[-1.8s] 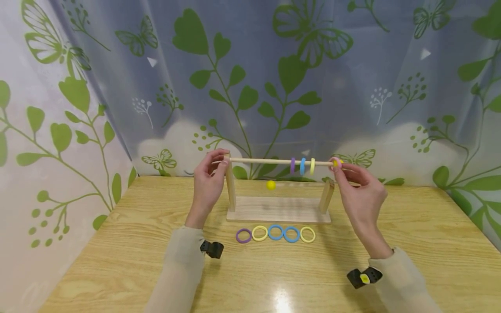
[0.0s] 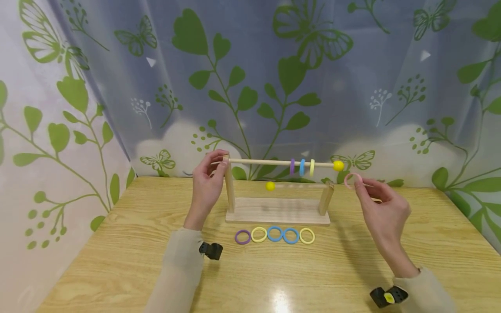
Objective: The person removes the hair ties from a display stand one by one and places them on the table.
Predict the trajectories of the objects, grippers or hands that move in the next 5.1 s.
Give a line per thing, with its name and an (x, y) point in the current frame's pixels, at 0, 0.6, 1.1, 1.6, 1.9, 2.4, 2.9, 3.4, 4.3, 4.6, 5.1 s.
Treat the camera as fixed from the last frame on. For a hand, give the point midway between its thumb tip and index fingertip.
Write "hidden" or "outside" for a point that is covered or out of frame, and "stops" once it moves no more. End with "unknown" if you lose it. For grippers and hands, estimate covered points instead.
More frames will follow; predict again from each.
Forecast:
pink hair tie: (353, 181) (352, 191) (347, 203) (342, 210) (340, 216) (332, 224) (326, 230) (323, 234) stops
right hand: (353, 180) (352, 189) (347, 200) (343, 206) (341, 210) (332, 216) (326, 222) (322, 226) (321, 226) (322, 225) (322, 219)

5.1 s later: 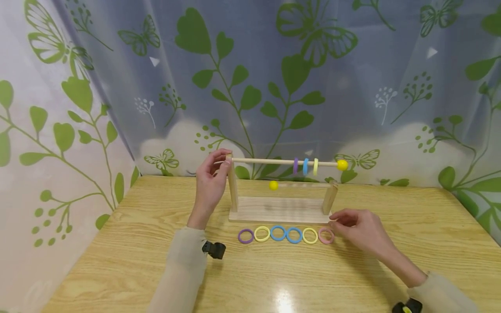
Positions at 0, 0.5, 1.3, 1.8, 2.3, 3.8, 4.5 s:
right hand: (325, 219) (320, 214) (316, 200) (315, 191) (315, 183) (314, 171) (317, 169)

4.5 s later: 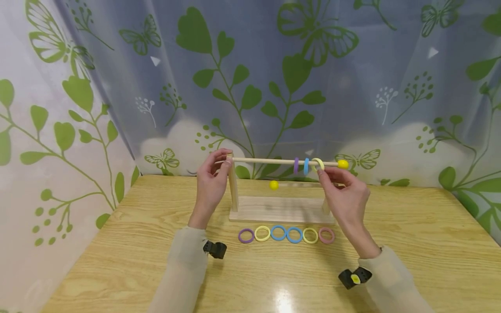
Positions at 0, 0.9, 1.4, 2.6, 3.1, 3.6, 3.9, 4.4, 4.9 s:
yellow hair tie: (317, 165) (332, 164) (336, 164) (346, 165) (352, 173) (351, 186) (346, 195) (330, 207) (317, 219)
right hand: (317, 169) (330, 169) (335, 168) (343, 169) (351, 176) (350, 190) (346, 197) (332, 208) (320, 216)

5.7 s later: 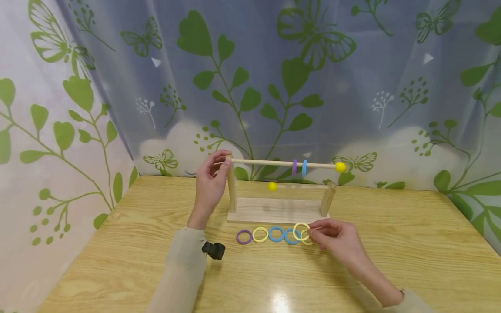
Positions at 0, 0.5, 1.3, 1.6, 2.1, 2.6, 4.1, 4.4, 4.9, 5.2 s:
yellow hair tie: (301, 231) (295, 237) (279, 240) (273, 243) (267, 247) stops
right hand: (306, 225) (299, 229) (283, 233) (278, 236) (272, 238) (270, 238) (277, 229) (280, 225) (288, 215) (295, 208)

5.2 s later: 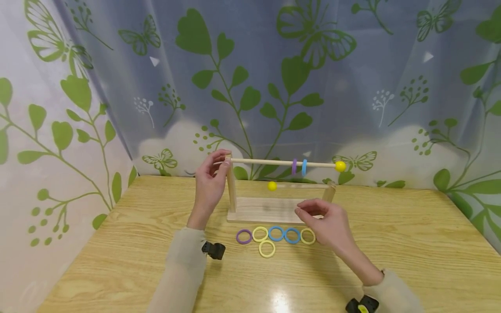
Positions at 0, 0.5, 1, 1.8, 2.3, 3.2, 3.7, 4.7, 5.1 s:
blue hair tie: (305, 167) (305, 167) (305, 167) (305, 167) (306, 166) (309, 166) (316, 166) (329, 166) (334, 166)
right hand: (295, 207) (300, 196) (302, 186) (301, 177) (303, 173) (308, 170) (314, 170) (327, 170) (332, 169)

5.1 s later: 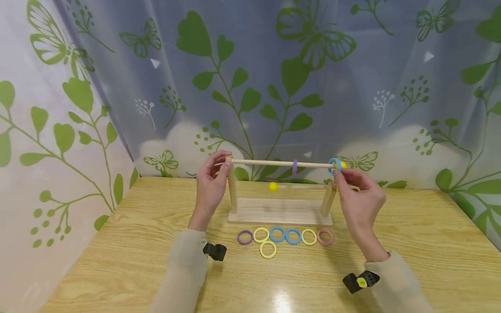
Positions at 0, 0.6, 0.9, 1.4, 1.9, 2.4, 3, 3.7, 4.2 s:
blue hair tie: (335, 166) (343, 165) (346, 166) (348, 174) (347, 180) (343, 189) (333, 199) (320, 208) (311, 215)
right hand: (333, 170) (341, 169) (343, 170) (346, 176) (346, 182) (345, 190) (335, 200) (323, 207) (313, 213)

